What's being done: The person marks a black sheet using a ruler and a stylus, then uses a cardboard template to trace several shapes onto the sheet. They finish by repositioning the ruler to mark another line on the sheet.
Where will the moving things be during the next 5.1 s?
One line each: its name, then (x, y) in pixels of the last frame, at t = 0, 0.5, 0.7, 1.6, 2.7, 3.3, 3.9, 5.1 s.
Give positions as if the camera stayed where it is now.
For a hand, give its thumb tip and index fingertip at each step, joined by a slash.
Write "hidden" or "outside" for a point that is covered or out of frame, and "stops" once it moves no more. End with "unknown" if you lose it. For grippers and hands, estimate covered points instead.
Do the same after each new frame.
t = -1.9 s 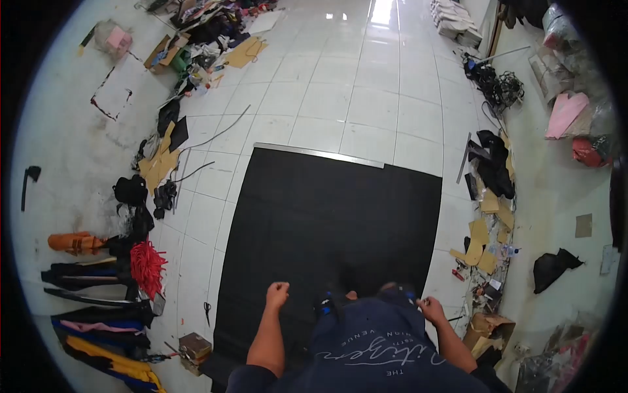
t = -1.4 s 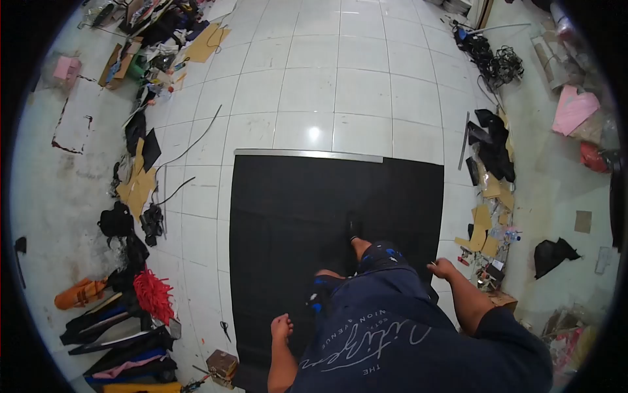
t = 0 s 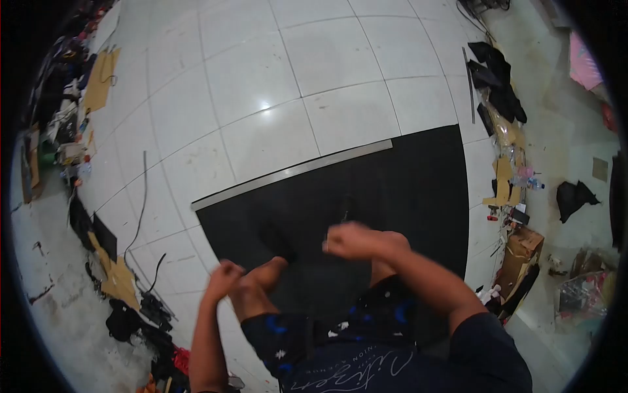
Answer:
thin yellow stylus: hidden hidden hidden hidden (363, 142) (384, 141) (348, 153) (347, 155)
left hand: (239, 271)/(237, 276) (220, 210)/(203, 209) (213, 210)/(197, 211) (215, 203)/(197, 207) stops
right hand: (330, 250)/(337, 245) (347, 128)/(347, 130) (351, 141)/(352, 132) (350, 165)/(352, 155) (360, 137)/(362, 136) (383, 129)/(390, 126) (341, 154)/(344, 149) (340, 156)/(344, 152)

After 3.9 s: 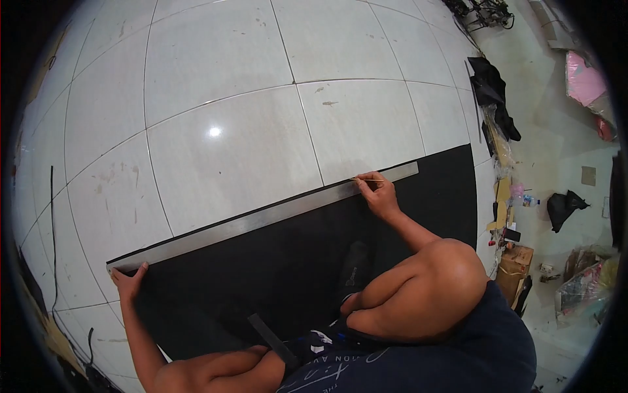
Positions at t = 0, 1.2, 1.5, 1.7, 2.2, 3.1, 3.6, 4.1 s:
thin yellow stylus: (370, 180) (365, 184) (364, 184) (366, 182) (366, 182) (342, 191) (342, 193) (367, 180)
right hand: (360, 181)/(360, 174) (356, 185)/(358, 178) (356, 185)/(358, 178) (354, 185)/(355, 178) (354, 185)/(355, 180) (334, 194)/(333, 185) (337, 195)/(338, 185) (353, 185)/(355, 175)

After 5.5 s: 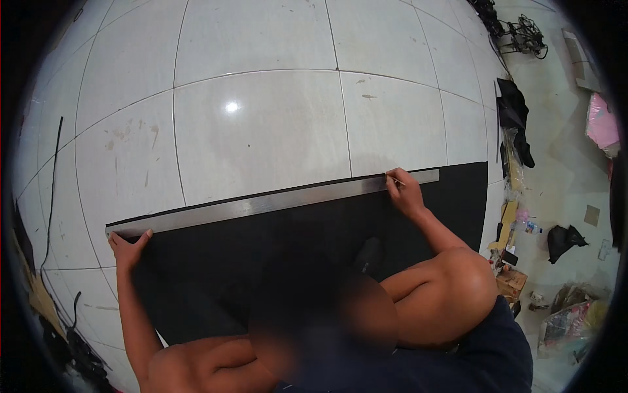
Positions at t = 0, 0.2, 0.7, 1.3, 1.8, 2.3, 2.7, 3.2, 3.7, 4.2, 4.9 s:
long steel ruler: (276, 201) (275, 202) (246, 201) (240, 200) (204, 192) stops
thin yellow stylus: (395, 180) (391, 183) (399, 148) (187, 189) (145, 243) (119, 249) (120, 254) (121, 257) (127, 271) (123, 267) (117, 230)
left hand: (148, 233)/(110, 233) (148, 233)/(110, 233) (151, 233)/(112, 233) (143, 228)/(112, 238) (144, 271)/(128, 274) (146, 271)/(129, 274) (148, 271)/(131, 273) (150, 270)/(132, 272) (151, 269)/(132, 270) (151, 270)/(132, 271) (146, 273)/(130, 276)
right hand: (381, 183)/(385, 172) (381, 184)/(383, 172) (375, 153)/(372, 143) (179, 193)/(177, 194) (138, 249)/(144, 243) (124, 257)/(123, 248) (124, 262)/(123, 253) (125, 267)/(124, 258) (126, 272)/(124, 264) (125, 272)/(123, 264) (118, 236)/(114, 234)

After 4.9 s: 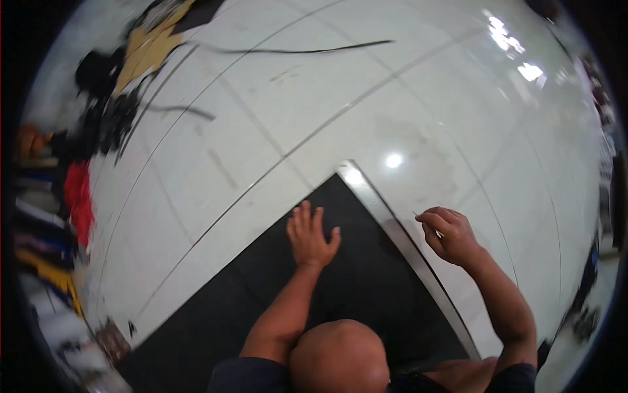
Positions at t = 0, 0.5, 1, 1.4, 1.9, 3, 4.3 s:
long steel ruler: (412, 255) (412, 255) (412, 255) (412, 255) (412, 255) (424, 329) (431, 335)
thin yellow stylus: (429, 225) (461, 326) (468, 365) (466, 372) (463, 370) (467, 367) (474, 350)
left hand: (332, 229)/(315, 209) (334, 224)/(320, 208) (437, 214)/(430, 187) (490, 281)/(499, 271) (462, 298)/(472, 288) (413, 339)/(433, 326) unknown
right hand: (422, 226)/(417, 218) (491, 343)/(493, 334) (469, 362)/(470, 358) (468, 368)/(470, 366) (464, 366)/(466, 365) (470, 362)/(472, 358) (475, 349)/(476, 346)

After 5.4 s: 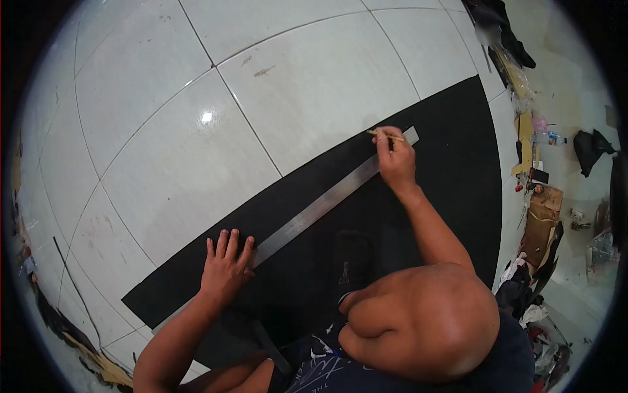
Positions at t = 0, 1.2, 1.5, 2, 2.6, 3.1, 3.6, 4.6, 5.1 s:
long steel ruler: (296, 225) (296, 225) (296, 225) (296, 225) (284, 232) (246, 253) (207, 241) (244, 210) (247, 209)
thin yellow stylus: (387, 136) (381, 155) (397, 134) (405, 127) (389, 169) (377, 167) (370, 152) (384, 152) (385, 152)
left hand: (250, 275)/(251, 238) (250, 276)/(250, 239) (249, 275)/(250, 239) (250, 276)/(250, 238) (199, 280)/(193, 257) (189, 312)/(173, 321) (149, 298)/(135, 305) (148, 294)/(130, 303) (148, 295)/(130, 303)
right hand: (379, 134)/(376, 133) (378, 149)/(376, 145) (394, 129)/(388, 131) (403, 122)/(397, 124) (389, 167)/(388, 152) (367, 173)/(367, 153) (356, 161)/(358, 139) (367, 159)/(371, 135) (369, 159)/(372, 138)

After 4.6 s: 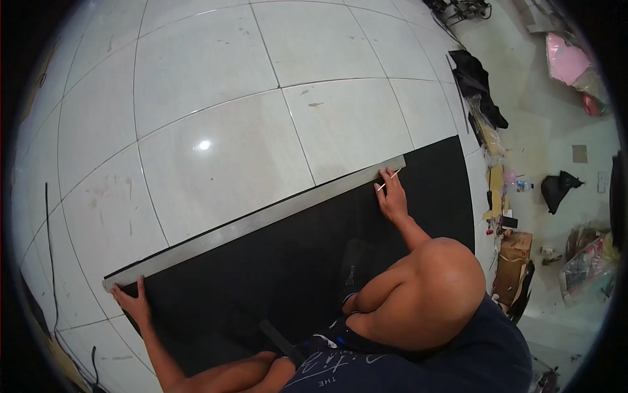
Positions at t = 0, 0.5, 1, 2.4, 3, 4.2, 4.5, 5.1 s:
long steel ruler: (260, 219) (261, 219) (259, 219) (235, 230) (255, 223) (174, 260) (185, 255) (206, 248)
thin yellow stylus: (389, 180) (388, 181) (388, 181) (386, 179) (388, 180) (96, 275) hidden hidden
right hand: (376, 184)/(381, 167) (376, 185)/(380, 171) (375, 186)/(378, 171) (375, 186)/(379, 175) (376, 186)/(381, 174) (97, 279)/(98, 278) (107, 283)/(104, 281) (164, 258)/(157, 259)

